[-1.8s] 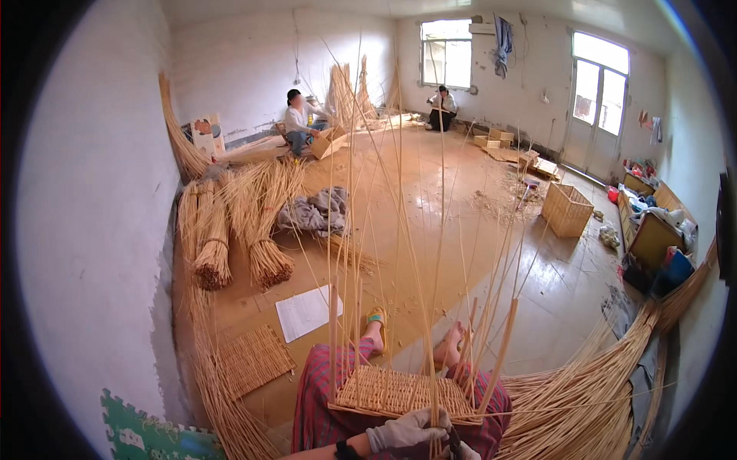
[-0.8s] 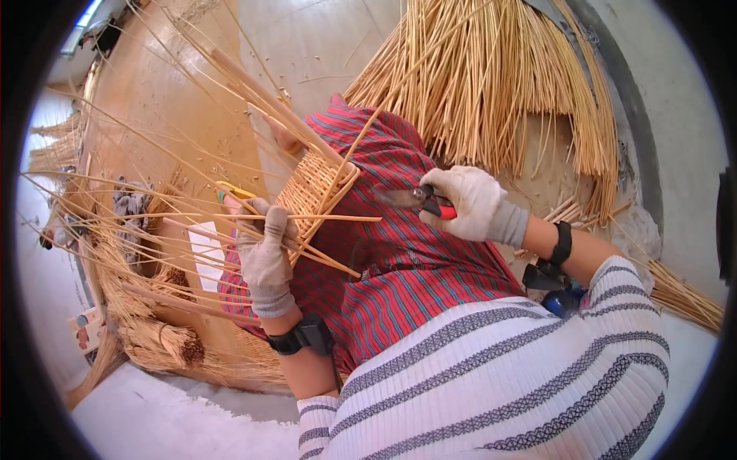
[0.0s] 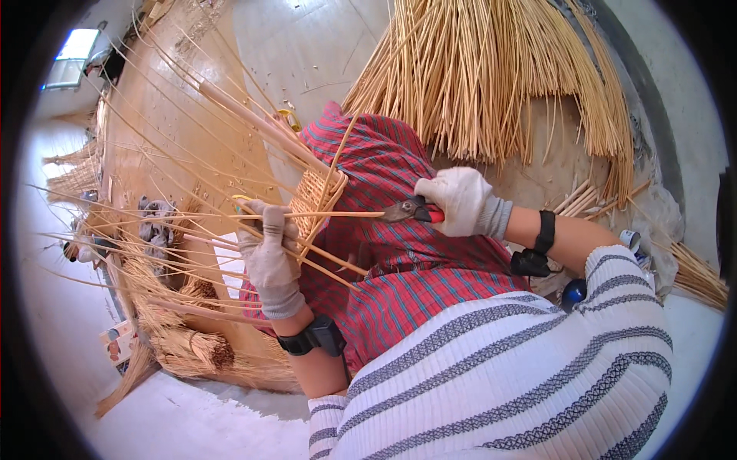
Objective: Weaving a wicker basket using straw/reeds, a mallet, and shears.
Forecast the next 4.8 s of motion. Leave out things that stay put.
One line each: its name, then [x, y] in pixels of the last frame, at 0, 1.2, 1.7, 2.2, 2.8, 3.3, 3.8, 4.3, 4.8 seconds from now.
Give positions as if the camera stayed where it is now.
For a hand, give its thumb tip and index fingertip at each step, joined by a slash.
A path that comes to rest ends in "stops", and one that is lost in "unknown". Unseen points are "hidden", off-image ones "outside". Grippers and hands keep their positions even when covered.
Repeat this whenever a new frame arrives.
unfinished wicker basket with upright stakes: [313, 205] [256, 273] [261, 269] [244, 271] [250, 264] [263, 262] [269, 253] [263, 258] [263, 250]
red-handled pruning shears: [412, 210] [316, 243] hidden hidden hidden hidden hidden hidden hidden
long reed strand: [265, 215] [267, 332] [327, 362] [319, 359] [321, 350] [308, 333] stops
left hand: [268, 206]/[270, 206] [361, 306]/[359, 292] [311, 279]/[325, 273] [313, 285]/[323, 280] [309, 282]/[320, 277] [315, 266]/[286, 245] [313, 259]/[291, 246] [274, 248]/[266, 216] [264, 241]/[247, 217]
right hand: [425, 220]/[422, 196] [313, 286]/[297, 285] [347, 317]/[328, 321] [343, 327]/[329, 329] [339, 319]/[326, 320] [335, 189]/[332, 163] [221, 223]/[213, 213] [314, 241]/[291, 218] [311, 245]/[305, 230]

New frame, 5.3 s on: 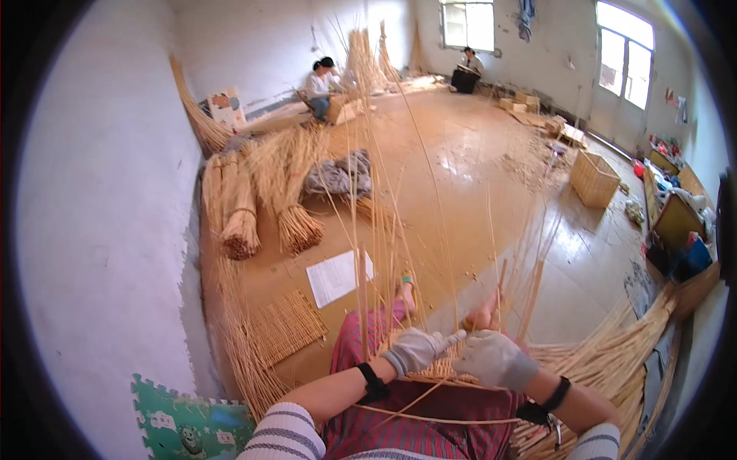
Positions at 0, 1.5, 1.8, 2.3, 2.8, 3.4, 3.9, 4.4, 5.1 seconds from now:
unfinished wicker basket with upright stakes: [438, 360] [451, 353] [446, 357] [446, 354] [445, 356] [453, 356] [449, 355] stops
long reed strand: [409, 405] [509, 404] [508, 404] [500, 391] [515, 398] [514, 356] [502, 304] [492, 306] hidden
left hand: [444, 352]/[461, 331] [429, 341]/[460, 332] [428, 344]/[462, 338] [423, 364]/[463, 367] [423, 368]/[458, 374] [446, 380]/[462, 369] stops
right hand: [468, 374]/[462, 371] [497, 408]/[489, 396] [504, 413]/[494, 400] [491, 402]/[475, 388] [480, 406]/[465, 396] [524, 352]/[534, 345] [483, 307]/[492, 272] [468, 297]/[477, 266] [518, 342]/[531, 328]

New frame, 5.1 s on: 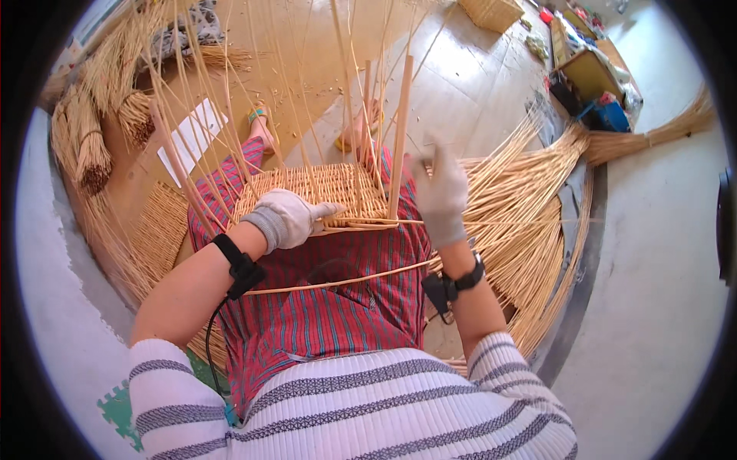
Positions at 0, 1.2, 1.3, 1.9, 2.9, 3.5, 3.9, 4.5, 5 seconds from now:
unfinished wicker basket with upright stakes: [313, 198] [327, 202] [328, 200] [320, 201] [317, 203] [315, 200] [315, 194] [283, 187] [282, 193]
long reed strand: [343, 282] [343, 282] [333, 283] [424, 261] [442, 247] hidden hidden hidden hidden
left hand: [320, 228]/[336, 207] [311, 194]/[348, 162] [312, 193]/[349, 162] [314, 212]/[360, 205] [319, 212]/[365, 213] [340, 228]/[355, 204] [323, 207]/[341, 180] [346, 195]/[347, 186] [355, 200]/[354, 191]
right hand: [402, 169]/[418, 149] [315, 277]/[304, 239] [307, 295]/[288, 261] [403, 263]/[387, 245] [372, 273]/[361, 260] [367, 143]/[387, 88] [379, 208]/[388, 173] [379, 189]/[378, 176] [370, 204]/[380, 189]

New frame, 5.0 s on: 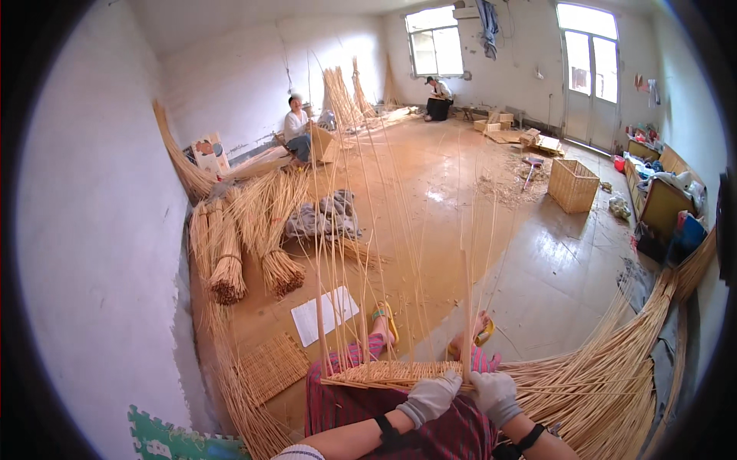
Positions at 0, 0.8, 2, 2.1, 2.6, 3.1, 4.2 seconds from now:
right hand: [464, 392]/[473, 381] [471, 388]/[470, 382] [468, 398]/[476, 390] [471, 402]/[480, 395] [472, 397]/[482, 395] [476, 400]/[480, 393] [469, 399]/[474, 387]

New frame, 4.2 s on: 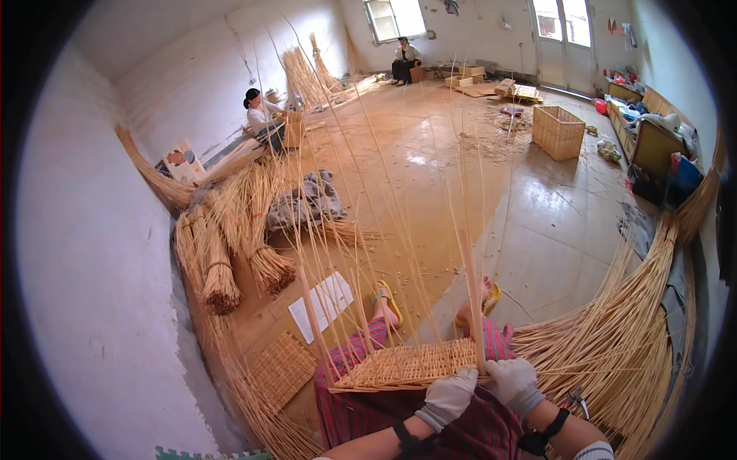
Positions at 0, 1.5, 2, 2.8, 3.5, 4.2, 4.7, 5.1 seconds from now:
unfinished wicker basket with upright stakes: [409, 366] [422, 366] [426, 363] [435, 392] [432, 373] [429, 378] [424, 376] [430, 375]
left hand: [469, 382]/[469, 375] [483, 383]/[480, 377] [480, 385]/[484, 370] [432, 419]/[433, 406] [381, 391]/[379, 383] [381, 391]/[377, 385] [388, 394]/[380, 389] [389, 396]/[381, 391]
right hand: [484, 384]/[489, 371] [504, 384]/[501, 373] [482, 363]/[482, 310] [496, 365]/[504, 337] [479, 396]/[477, 376] [414, 392]/[422, 356] [432, 356]/[433, 345] [373, 328]/[366, 335]

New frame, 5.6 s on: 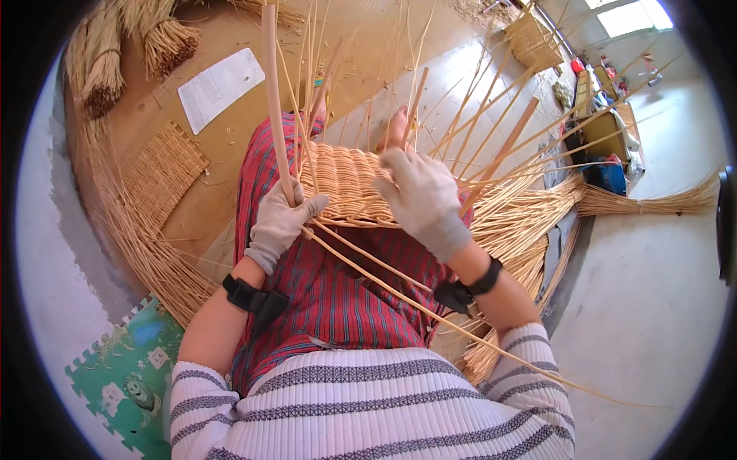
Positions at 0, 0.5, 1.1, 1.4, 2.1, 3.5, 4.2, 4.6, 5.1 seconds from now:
unfinished wicker basket with upright stakes: [357, 186] [372, 188] [365, 186] [376, 184] [360, 190] [348, 187] [362, 186] [354, 190] [345, 190]
left hand: [325, 196]/[300, 198] [320, 197]/[300, 196] [313, 199]/[294, 200] [310, 186]/[293, 192] [308, 189]/[290, 195] [322, 221]/[342, 198] [324, 217]/[339, 203] [320, 210]/[333, 201] [347, 223]/[364, 198]
right hand: [385, 178]/[387, 161] [391, 254]/[384, 239] [310, 220]/[320, 218] [312, 208]/[316, 208] [420, 190]/[423, 168] [422, 233]/[409, 222] [408, 222]/[430, 188] [573, 160]/[582, 145] [347, 109]/[339, 123]

